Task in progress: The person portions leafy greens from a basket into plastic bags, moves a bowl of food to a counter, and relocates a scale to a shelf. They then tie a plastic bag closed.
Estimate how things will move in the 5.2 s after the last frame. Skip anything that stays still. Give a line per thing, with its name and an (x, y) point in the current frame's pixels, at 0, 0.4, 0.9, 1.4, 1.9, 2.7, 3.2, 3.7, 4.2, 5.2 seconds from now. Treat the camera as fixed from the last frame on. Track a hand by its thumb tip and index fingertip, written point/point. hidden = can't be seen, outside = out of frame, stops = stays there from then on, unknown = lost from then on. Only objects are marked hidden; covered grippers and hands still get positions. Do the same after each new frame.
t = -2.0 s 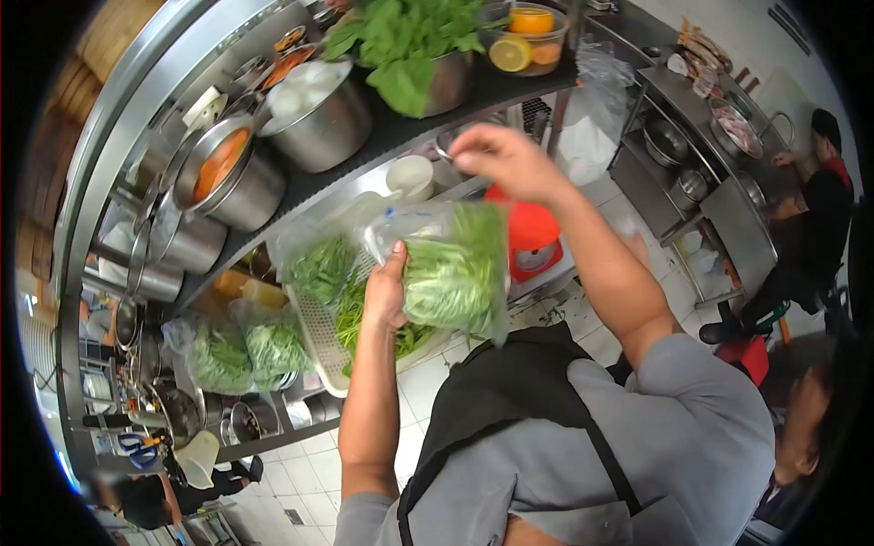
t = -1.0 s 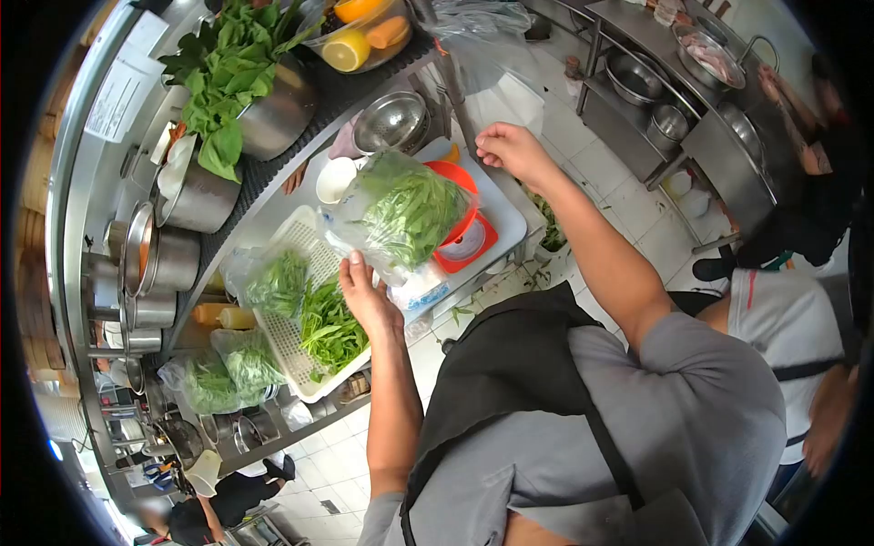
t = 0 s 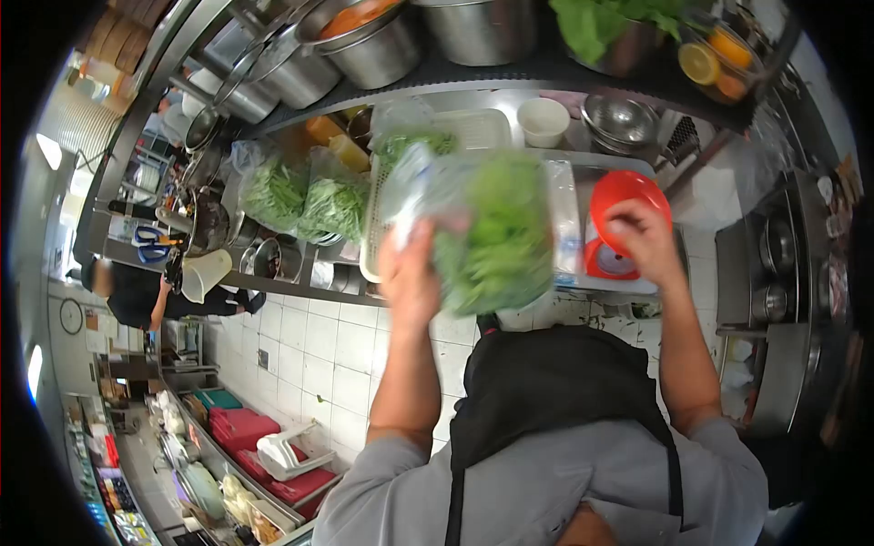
clear plastic bag of greens: (485, 232) (298, 333) (276, 302) (292, 254) (348, 226) (370, 225) (370, 225) (370, 225) (370, 225) (386, 235)
bunch of leafy greens: (433, 229) (445, 243) (450, 246) (480, 213) (477, 216) (470, 175) (498, 183) (511, 205) (477, 166) (489, 204)
left hand: (416, 222)/(425, 213) (258, 348)/(260, 336) (243, 312)/(248, 301) (261, 254)/(271, 243) (338, 218)/(338, 209) (429, 185)/(420, 164) (436, 202)/(440, 185) (451, 183)/(452, 180) (421, 155)/(432, 146) (356, 232)/(346, 231)
right hand: (613, 226)/(609, 215) (402, 225)/(410, 202) (414, 246)/(418, 216) (449, 192)/(432, 169) (450, 192)/(454, 178) (424, 136)/(428, 136) (445, 166)/(443, 153) (473, 166)/(471, 161) (441, 124)/(437, 122) (450, 166)/(439, 176)

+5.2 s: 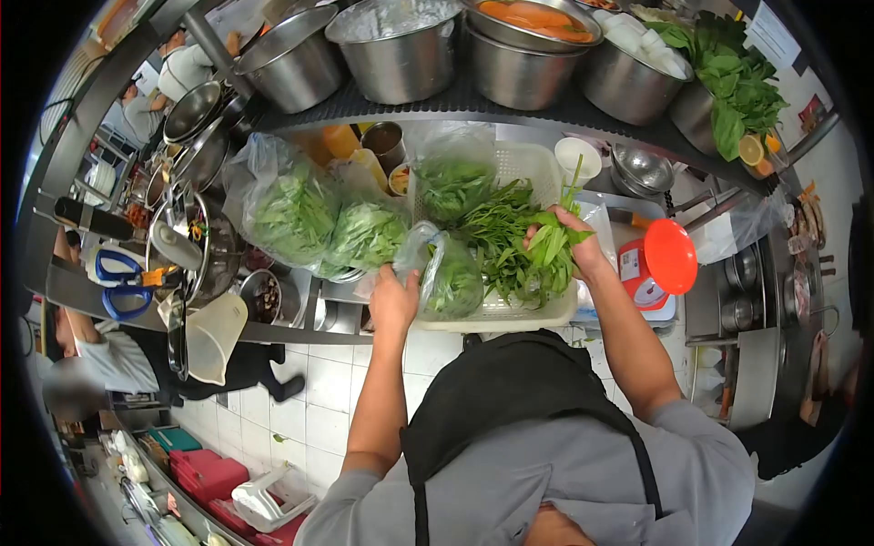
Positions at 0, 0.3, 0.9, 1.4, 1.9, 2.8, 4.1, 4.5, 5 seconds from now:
clear plastic bag of greens: (445, 276) (446, 270) (466, 279) (434, 281) (439, 281) (452, 280) (493, 256) stops
bunch of leafy greens: (552, 246) (502, 226) (489, 296) (430, 271) hidden hidden hidden hidden hidden
bunch of leafy greens: hidden hidden hidden hidden (505, 242) (510, 236) (560, 225) (562, 220) (529, 239)
left hand: (410, 272)/(391, 269) (411, 266)/(419, 273) (435, 247)/(439, 251) (383, 271)/(377, 272) (378, 303)/(374, 305) (386, 299)/(381, 302) (522, 274)/(498, 251) (506, 257)/(501, 247) (511, 222)/(515, 220)
right hand: (557, 210)/(541, 218) (514, 177)/(492, 190) (462, 271)/(460, 280) (439, 261)/(437, 254) (487, 221)/(484, 217) (515, 227)/(513, 216) (548, 206)/(546, 200) (548, 198)/(545, 189) (523, 235)/(516, 216)

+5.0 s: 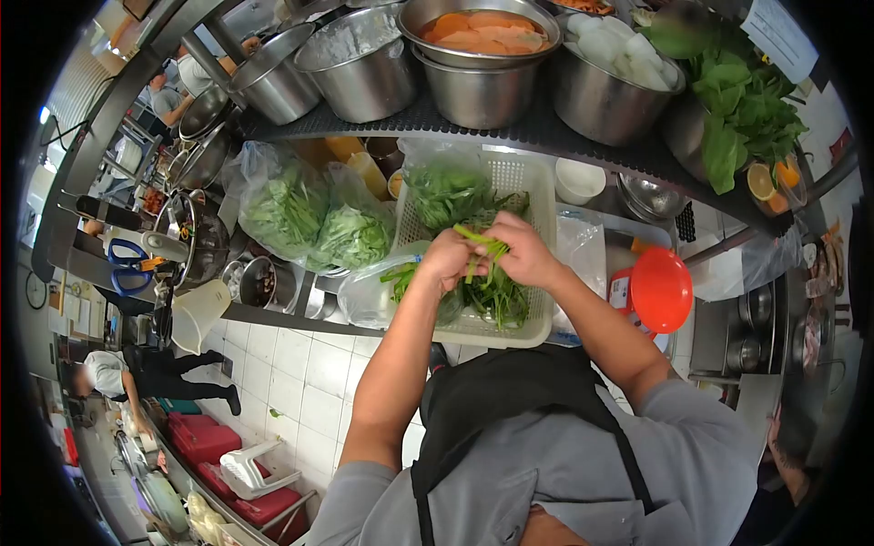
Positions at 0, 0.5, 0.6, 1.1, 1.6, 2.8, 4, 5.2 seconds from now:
clear plastic bag of greens: (445, 187) (448, 194) (449, 192) (475, 225) (476, 220) (444, 205) (452, 217) (452, 217)
bunch of leafy greens: (492, 259) (510, 232) (522, 231) (510, 269) (479, 212) hidden hidden hidden
bunch of leafy greens: hidden hidden hidden hidden hidden (499, 252) (498, 260) (513, 238)
left hand: (481, 239)/(487, 237) (413, 153)/(415, 157) (419, 172)/(416, 172) (466, 218)/(458, 237) (443, 202)/(436, 218) (398, 165)/(379, 158) (494, 218)/(490, 207) (489, 243)/(485, 242)
right hand: (485, 255)/(480, 234) (482, 219)/(490, 206) (490, 213)/(493, 220) (497, 222)/(499, 229) (497, 202)/(502, 215) (513, 218)/(505, 219) (492, 241)/(495, 213) (499, 217)/(497, 219)

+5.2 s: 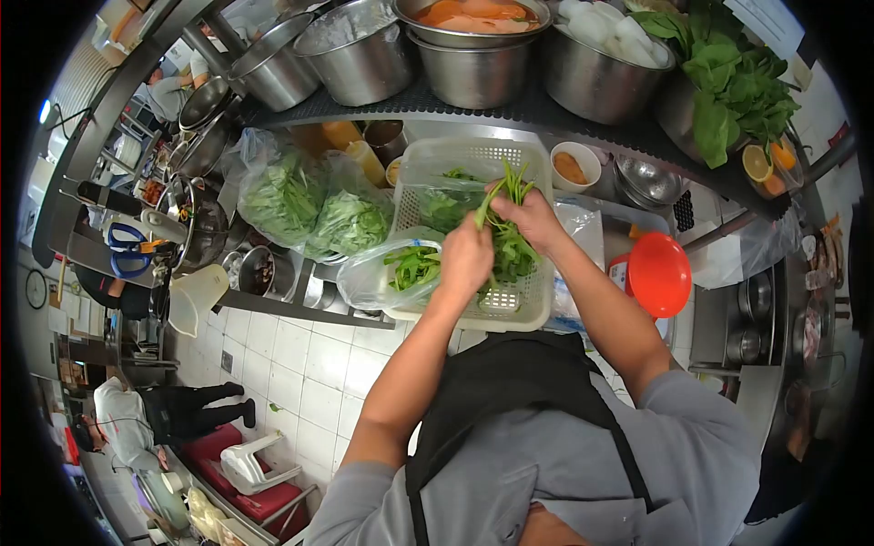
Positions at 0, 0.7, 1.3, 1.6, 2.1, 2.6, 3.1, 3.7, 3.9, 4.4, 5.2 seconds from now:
clear plastic bag of greens: (280, 195) (280, 195) (280, 195) (280, 195) (280, 195) (258, 198) (496, 288) (486, 241) (492, 255) (449, 205) (409, 193)
bunch of leafy greens: (509, 218) (526, 210) (528, 224) (505, 236) (485, 239) (495, 242) (515, 242) (553, 241) (481, 237) (470, 207) hidden
left hand: (486, 223)/(481, 224) (494, 258)/(496, 257) (497, 247)/(480, 222) (478, 223)/(482, 232) (385, 206)/(376, 198) (226, 137)/(238, 151) (486, 226)/(512, 196) (505, 179)/(498, 200) (495, 178)/(497, 195) (388, 120)/(405, 135) (309, 132)/(326, 140)
right hand: (495, 196)/(493, 199) (550, 159)/(531, 161) (539, 178)/(520, 183) (500, 205)/(488, 206) (491, 188)/(489, 197) (485, 208)/(490, 220) (495, 226)/(488, 214) (566, 222)/(561, 223) (480, 245)/(482, 240) (499, 208)/(476, 189) (506, 240)/(507, 240)

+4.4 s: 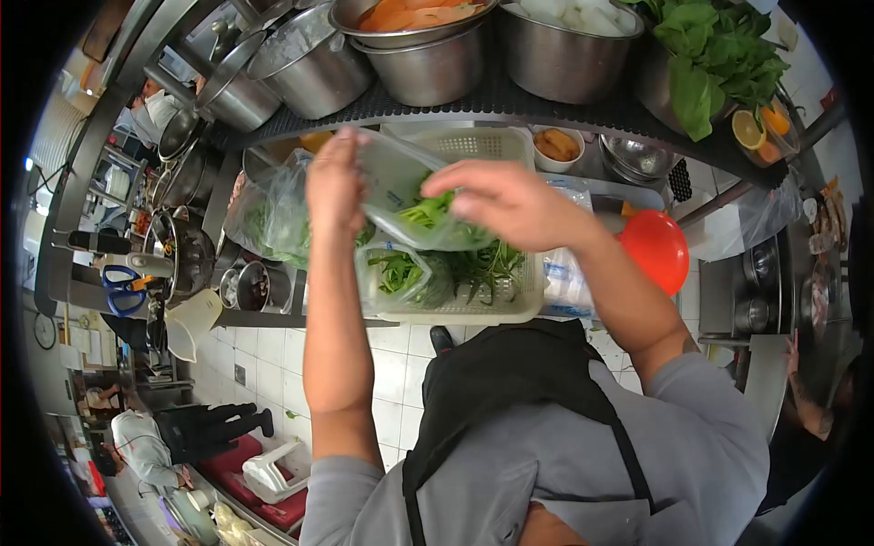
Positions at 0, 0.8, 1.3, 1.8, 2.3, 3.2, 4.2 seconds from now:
clear plastic bag of greens: (423, 205) (384, 196) (361, 178) (388, 185) (399, 208) (380, 202) (380, 202)
bunch of leafy greens: hidden (482, 239) (483, 250) (493, 267) (482, 266) (481, 219) (514, 208)
left hand: (345, 130)/(365, 143) (273, 153)/(292, 157) (259, 164)/(279, 165) (294, 143)/(314, 144) (322, 180)/(336, 178) (451, 201)/(454, 203) (470, 248)/(451, 233)
right hand: (460, 210)/(435, 191) (493, 231)/(495, 230) (466, 228)/(462, 204) (490, 248)/(484, 242) (494, 249)/(481, 244) (497, 198)/(485, 188) (516, 176)/(510, 180)

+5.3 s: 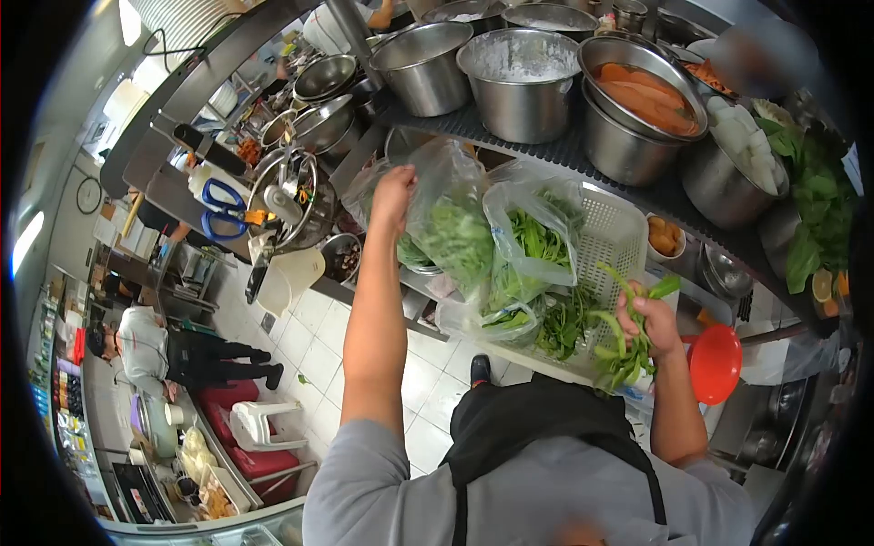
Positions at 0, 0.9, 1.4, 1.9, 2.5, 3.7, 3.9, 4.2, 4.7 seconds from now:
clear plastic bag of greens: (530, 243) (530, 243) (530, 243) (589, 285) (600, 292) (563, 219) (582, 232) (608, 276) (566, 257)
clear plastic bag of greens: (453, 232) (561, 312) (597, 339) (554, 254) (579, 239) (562, 286) stops
bunch of leafy greens: (628, 341) (508, 298) (538, 359) hidden hidden hidden hidden hidden hidden
bunch of leafy greens: (567, 321) (567, 321) (567, 321) (567, 321) (567, 321) (578, 351) (605, 341) (658, 348) (583, 347)
left hand: (407, 166)/(414, 168) (573, 343)/(571, 341) (537, 272)/(555, 284) (440, 161)/(457, 166) (601, 284)/(588, 233) (507, 205)/(506, 206) (549, 218)/(551, 213) (582, 257)/(578, 248) (380, 207)/(349, 204)
right hand: (637, 298)/(620, 302) (516, 267)/(507, 270) (538, 331)/(538, 328) (618, 288)/(622, 281) (596, 235)/(594, 242) (574, 322)/(576, 310) (606, 310)/(600, 295) (653, 318)/(646, 300) (575, 315)/(565, 297)

